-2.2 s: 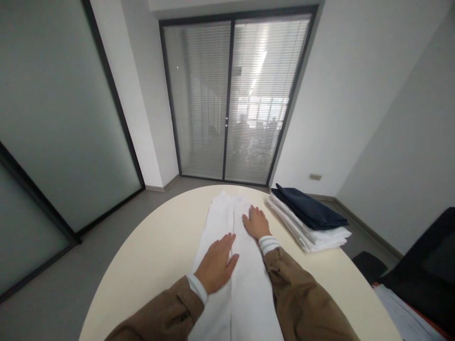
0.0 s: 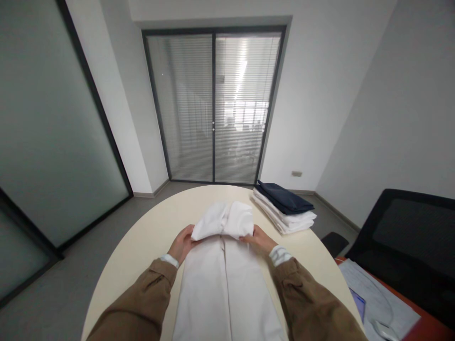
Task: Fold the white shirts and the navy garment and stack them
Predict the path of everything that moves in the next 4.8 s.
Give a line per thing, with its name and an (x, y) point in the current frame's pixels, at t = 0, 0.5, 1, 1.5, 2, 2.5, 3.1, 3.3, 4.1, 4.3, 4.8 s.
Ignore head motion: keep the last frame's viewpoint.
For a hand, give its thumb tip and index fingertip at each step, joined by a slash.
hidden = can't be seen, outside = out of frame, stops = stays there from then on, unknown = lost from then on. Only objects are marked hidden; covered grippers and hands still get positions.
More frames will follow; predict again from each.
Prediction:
white shirt: (224, 267) (226, 266) (225, 262) (223, 268) (224, 260) (225, 261) (228, 243) (227, 243) (226, 245) stops
left hand: (195, 229)/(199, 230) (205, 237)/(206, 235) (203, 238)/(202, 242) (198, 239)/(203, 237) (208, 232)/(208, 229) (199, 230)/(195, 252) (206, 229)/(210, 229) (211, 230)/(211, 235) (199, 237)/(201, 238) (203, 238)/(205, 232) (202, 239)/(196, 231)
right hand: (239, 240)/(235, 233) (241, 247)/(231, 238) (240, 233)/(237, 226) (250, 246)/(238, 238) (240, 248)/(235, 225) (244, 259)/(235, 248) (242, 243)/(237, 233) (243, 247)/(238, 234) (245, 254)/(240, 238) (259, 241)/(243, 235) (247, 239)/(251, 228)

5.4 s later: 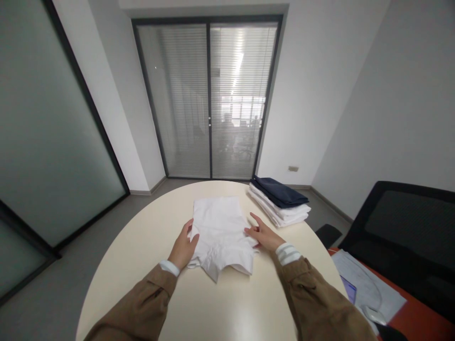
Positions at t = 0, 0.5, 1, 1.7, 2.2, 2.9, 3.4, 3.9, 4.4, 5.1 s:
white shirt: (220, 236) (221, 236) (221, 235) (220, 234) (221, 231) (221, 231) (221, 232) (220, 235) (219, 245) (225, 271)
left hand: (199, 235)/(194, 220) (208, 240)/(206, 229) (208, 249)/(208, 231) (207, 240)/(203, 226) (201, 239)/(198, 232) (201, 254)/(198, 252) (200, 266)/(203, 255) (204, 245)/(204, 249) (220, 265)/(224, 241) (227, 251)/(230, 246)
right hand: (244, 230)/(249, 214) (248, 241)/(243, 221) (246, 239)/(240, 239) (247, 243)/(244, 233) (248, 232)/(249, 227) (250, 246)/(247, 242) (250, 248)/(253, 244) (222, 252)/(217, 235) (222, 271)/(218, 247) unknown

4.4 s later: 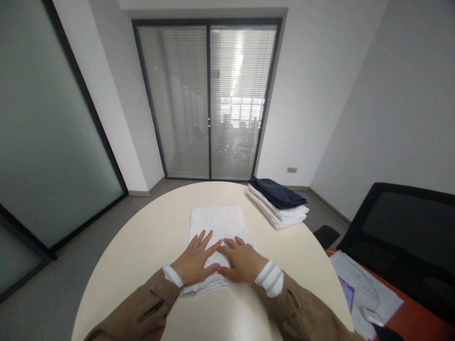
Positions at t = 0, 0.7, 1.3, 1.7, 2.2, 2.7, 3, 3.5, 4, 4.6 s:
white shirt: (218, 246) (223, 272) (228, 275) (226, 278) (226, 276) (228, 274) (229, 273) (229, 272) (232, 269) (230, 254)
left hand: (219, 266)/(222, 242) (226, 252)/(228, 247) (217, 247)/(219, 230) (205, 230)/(201, 221) (203, 229)/(198, 217) (204, 223)/(205, 219) (203, 222)/(202, 217) (202, 221)/(203, 217) (207, 225)/(208, 218) (208, 237)/(207, 221)

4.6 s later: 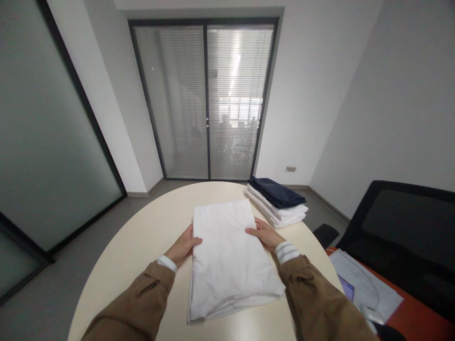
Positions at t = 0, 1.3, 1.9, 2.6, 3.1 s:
left hand: (206, 239)/(206, 222) (202, 240)/(204, 234) (200, 232)/(197, 231) (196, 238)/(195, 238) (206, 232)/(207, 220)
right hand: (247, 231)/(242, 219) (248, 231)/(244, 227) (248, 230)/(245, 221) (251, 225)/(249, 225) (244, 227)/(243, 225)

